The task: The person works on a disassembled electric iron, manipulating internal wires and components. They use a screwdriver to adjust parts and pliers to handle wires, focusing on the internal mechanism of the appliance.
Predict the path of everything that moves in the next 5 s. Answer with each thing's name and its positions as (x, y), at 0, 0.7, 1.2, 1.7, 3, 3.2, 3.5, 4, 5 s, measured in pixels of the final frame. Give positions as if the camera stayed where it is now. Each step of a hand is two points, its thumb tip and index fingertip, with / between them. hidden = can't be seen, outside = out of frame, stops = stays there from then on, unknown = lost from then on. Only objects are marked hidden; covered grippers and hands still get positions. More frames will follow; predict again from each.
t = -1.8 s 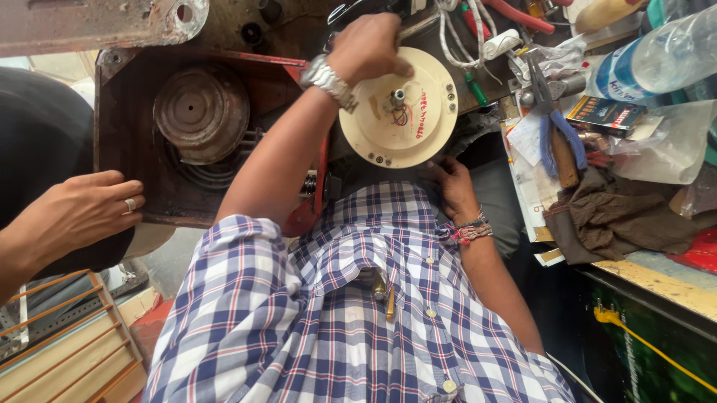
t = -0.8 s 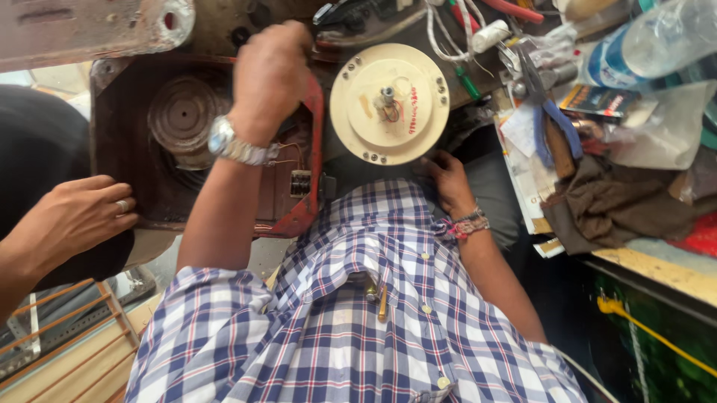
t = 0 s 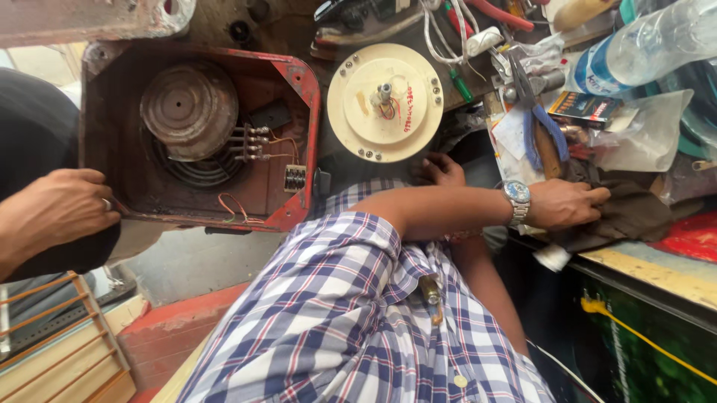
left hand: (581, 219)/(587, 213) (567, 226)/(602, 219) (441, 179)/(465, 130) (313, 76)/(301, 54) (332, 85)/(316, 56) (331, 85)/(315, 57) (331, 85)/(316, 58) (330, 85)/(315, 59) (411, 102)/(398, 86)
right hand: (426, 161)/(425, 156) (425, 161)/(424, 158) (423, 159)/(420, 152) (420, 160)/(417, 157) (422, 162)/(420, 156) (422, 162)/(420, 157) (422, 161)/(421, 155) (443, 150)/(438, 152) (421, 160)/(418, 156)

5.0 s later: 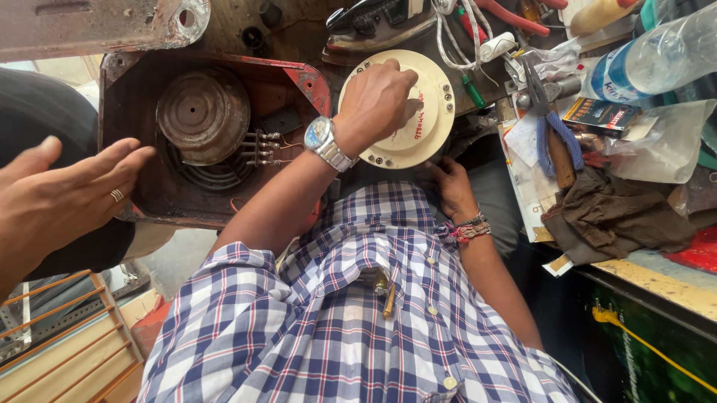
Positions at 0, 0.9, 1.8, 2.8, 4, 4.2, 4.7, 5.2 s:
cream round fan motor: (398, 109) (400, 111) (400, 111) (404, 105) (467, 135) (465, 123) (445, 108) (441, 100)
left hand: (418, 108)/(405, 91) (405, 94)/(418, 62) (409, 46)/(386, 59) (421, 88)/(394, 94) (459, 37)/(438, 67) (461, 25)/(431, 57) (441, 27)/(421, 55) (432, 17)/(416, 54)
right hand: (427, 164)/(424, 160) (428, 164)/(425, 162) (428, 165)/(425, 163) (436, 139)/(427, 135) (472, 141)/(438, 125) (420, 186)/(395, 191) (466, 167)/(457, 174) (466, 166)/(452, 163)

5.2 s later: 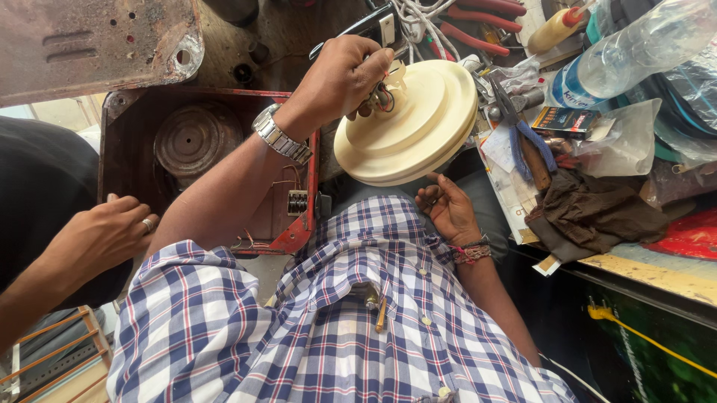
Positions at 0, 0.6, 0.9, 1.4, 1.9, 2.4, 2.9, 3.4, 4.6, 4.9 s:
cream round fan motor: (406, 122) (396, 117) (395, 117) (393, 121) (419, 128) (433, 163) (453, 162) (429, 136) (404, 123) (385, 118)
left hand: (392, 50)/(383, 82) (379, 50)/(372, 83) (380, 52)/(373, 82) (381, 59)/(371, 89) (393, 65)/(385, 95) (417, 99)/(400, 122) (422, 91)/(411, 116) (400, 54)/(391, 86) (386, 48)/(376, 80) (384, 63)/(376, 76)
right hand: (445, 179)/(432, 177) (444, 178)/(431, 176) (443, 178)/(430, 176) (444, 179)/(431, 177) (401, 188)/(462, 118) (408, 193)/(445, 141) (435, 175)/(456, 135) (420, 187)/(421, 175) (417, 186)/(412, 186) (418, 184)/(413, 181)

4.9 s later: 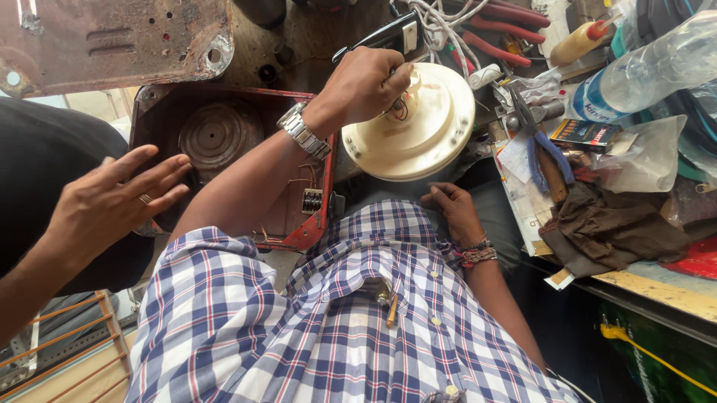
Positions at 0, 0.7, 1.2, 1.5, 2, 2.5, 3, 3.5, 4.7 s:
left hand: (409, 68)/(400, 81) (413, 102)/(393, 107) (409, 131)/(388, 107) (383, 141)/(381, 113) (383, 141)/(381, 122) (384, 140)/(380, 125) (389, 135)/(375, 133) (396, 143)/(381, 134) (383, 139)/(374, 86)

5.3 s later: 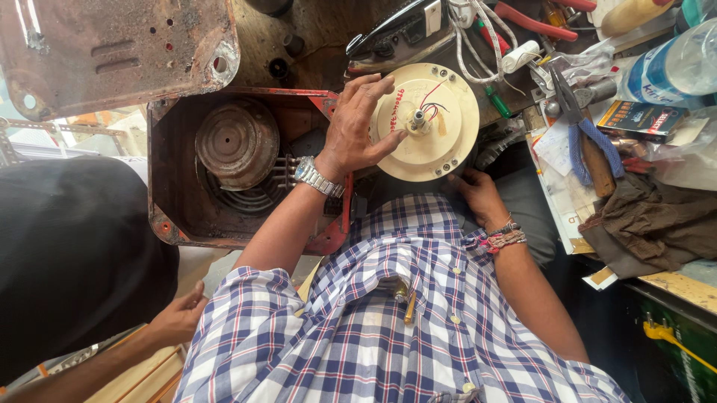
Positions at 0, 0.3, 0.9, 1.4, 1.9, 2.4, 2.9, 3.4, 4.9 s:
left hand: (402, 133)/(391, 78) (401, 133)/(392, 80) (401, 134)/(391, 82) (400, 135)/(384, 70) (400, 133)/(383, 69) (403, 131)/(392, 79) (402, 131)/(391, 84) (401, 128)/(391, 86) (438, 30)/outside
right hand: (450, 177)/(446, 176) (450, 177)/(446, 177) (451, 177)/(448, 177) (461, 171)/(476, 149) (437, 195)/(467, 165) (455, 185)/(516, 165) (480, 158)/(478, 151) (477, 162)/(474, 156) (498, 100)/(510, 93)

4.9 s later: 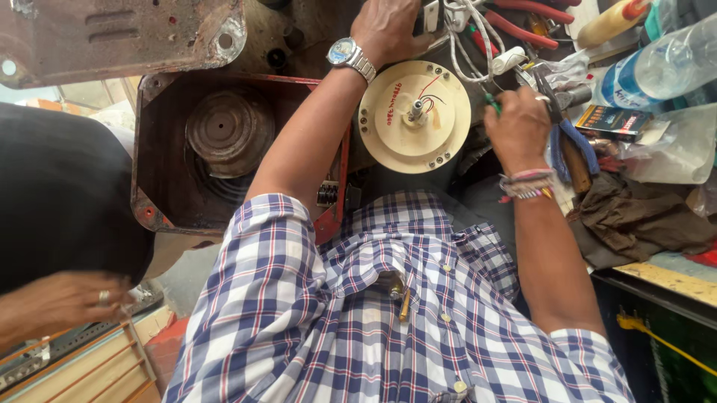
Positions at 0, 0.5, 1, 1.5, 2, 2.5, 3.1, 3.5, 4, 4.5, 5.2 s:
green-handled screwdriver: (493, 103) (457, 63) (452, 60) (450, 52) hidden hidden (447, 41) stops
left hand: (438, 34)/(422, 1) (426, 37)/outside (426, 36)/outside (429, 27)/outside (420, 28)/outside (420, 28)/outside (423, 28)/outside (421, 29)/outside (425, 28)/(417, 0) (428, 25)/(412, 9) (426, 22)/outside
right hand: (488, 107)/(500, 101) (458, 66)/(460, 64) (455, 63)/(456, 66) (447, 58)/(459, 63) (434, 38)/(432, 46) (438, 55)/(441, 35) (443, 49)/(451, 27) (442, 45)/(457, 48) (438, 44)/(460, 29) (435, 56)/(460, 36) (438, 50)/(455, 42)

